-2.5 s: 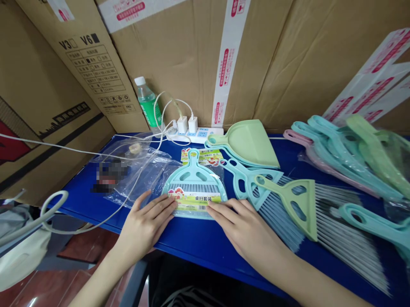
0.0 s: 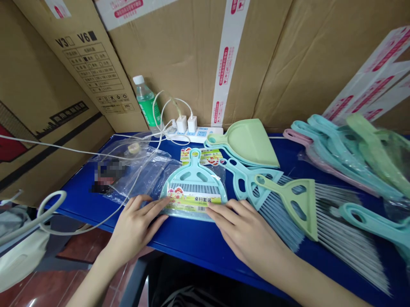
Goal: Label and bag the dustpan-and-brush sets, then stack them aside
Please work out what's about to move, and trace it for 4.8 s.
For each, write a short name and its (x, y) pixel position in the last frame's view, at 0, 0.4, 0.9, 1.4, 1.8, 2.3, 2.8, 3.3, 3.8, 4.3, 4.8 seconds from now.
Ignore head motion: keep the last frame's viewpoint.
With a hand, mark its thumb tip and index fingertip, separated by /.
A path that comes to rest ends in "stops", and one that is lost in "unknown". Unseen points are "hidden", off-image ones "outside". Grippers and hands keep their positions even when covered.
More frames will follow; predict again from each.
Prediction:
left hand: (164, 213)/(171, 198) (167, 209)/(171, 200) (163, 208)/(172, 199) (171, 216)/(180, 203) (170, 212)/(176, 202) (171, 211)/(173, 205) (199, 230)/(204, 208) (169, 215)/(179, 203) (166, 205)/(172, 200) (169, 199)/(163, 172) (166, 210)/(154, 178)
right hand: (218, 221)/(204, 211) (220, 219)/(205, 212) (218, 216)/(205, 212) (217, 218)/(202, 210) (220, 221)/(204, 211) (221, 220)/(205, 213) (222, 220)/(206, 213) (221, 220)/(206, 213) (221, 223)/(206, 213) (227, 221)/(208, 214) (244, 216)/(238, 180)

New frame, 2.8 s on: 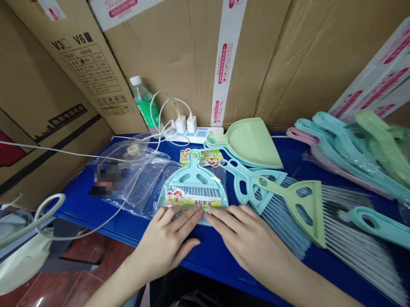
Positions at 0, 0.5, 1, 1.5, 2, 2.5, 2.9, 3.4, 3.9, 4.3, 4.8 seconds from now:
bagged blue dustpan-and-brush set: (193, 188) (194, 189) (193, 189) (191, 192) (187, 197) (219, 217) (277, 225) (386, 255) outside outside outside
left hand: (198, 237)/(203, 213) (167, 220)/(177, 207) (164, 210)/(171, 205) (167, 203)/(161, 175) (163, 217)/(151, 182) (200, 239)/(178, 199) (221, 253)/(210, 213) (202, 239)/(201, 215) (203, 242)/(207, 226) (206, 247)/(216, 229) (225, 247)/(245, 242)
right hand: (222, 225)/(205, 217) (222, 225)/(206, 217) (221, 228)/(205, 217) (227, 227)/(207, 218) (245, 223)/(238, 184) (287, 242)/(260, 206) (346, 247)/(303, 211) unknown

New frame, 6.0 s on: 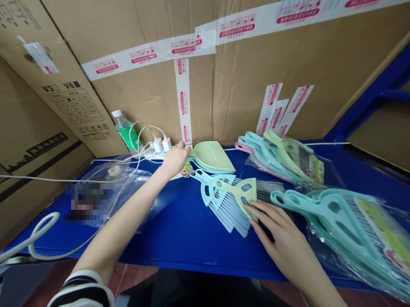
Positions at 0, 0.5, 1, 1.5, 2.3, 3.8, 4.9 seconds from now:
green dustpan: (209, 156) (186, 175) (177, 219) (177, 218) (170, 208) (174, 217) (175, 220)
green brush with gray bristles: (252, 196) (252, 196) (250, 197) (248, 193) (175, 208) (173, 212) (174, 217)
left hand: (185, 154)/(187, 154) (152, 178)/(154, 182) (140, 214)/(142, 222) (143, 214)/(146, 219) (135, 214)/(142, 201) (145, 204)/(153, 207) (145, 203)/(154, 207)
right hand: (251, 219)/(241, 205) (252, 219)/(242, 205) (244, 214)/(242, 210) (243, 205)/(245, 206) (167, 229)/(166, 236) (178, 248)/(161, 226) (165, 235)/(163, 202)

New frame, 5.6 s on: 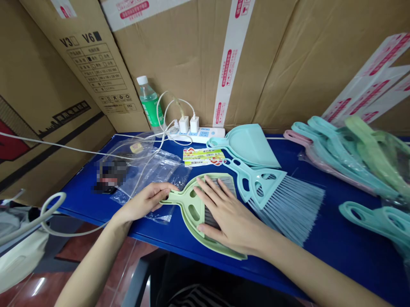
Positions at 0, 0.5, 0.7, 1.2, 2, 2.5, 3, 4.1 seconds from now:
green dustpan: (206, 211) (205, 211) (205, 210) (201, 210) stops
green brush with gray bristles: (204, 207) (202, 206) (201, 207) (198, 205) (195, 204) stops
yellow-green label card: (203, 154) (203, 154) (203, 154) (203, 154) (197, 156) (195, 158) (198, 163) (213, 210)
left hand: (176, 191)/(182, 194) (172, 186)/(177, 188) (169, 185)/(176, 186) (162, 181)/(169, 180) (156, 181)/(167, 182) stops
right hand: (194, 225)/(190, 189) (200, 228)/(199, 188) (203, 224)/(200, 187) (230, 192)/(215, 183) (197, 168)/(197, 160) (198, 171)/(198, 165) (207, 158)/(206, 166) (228, 211)/(214, 216)

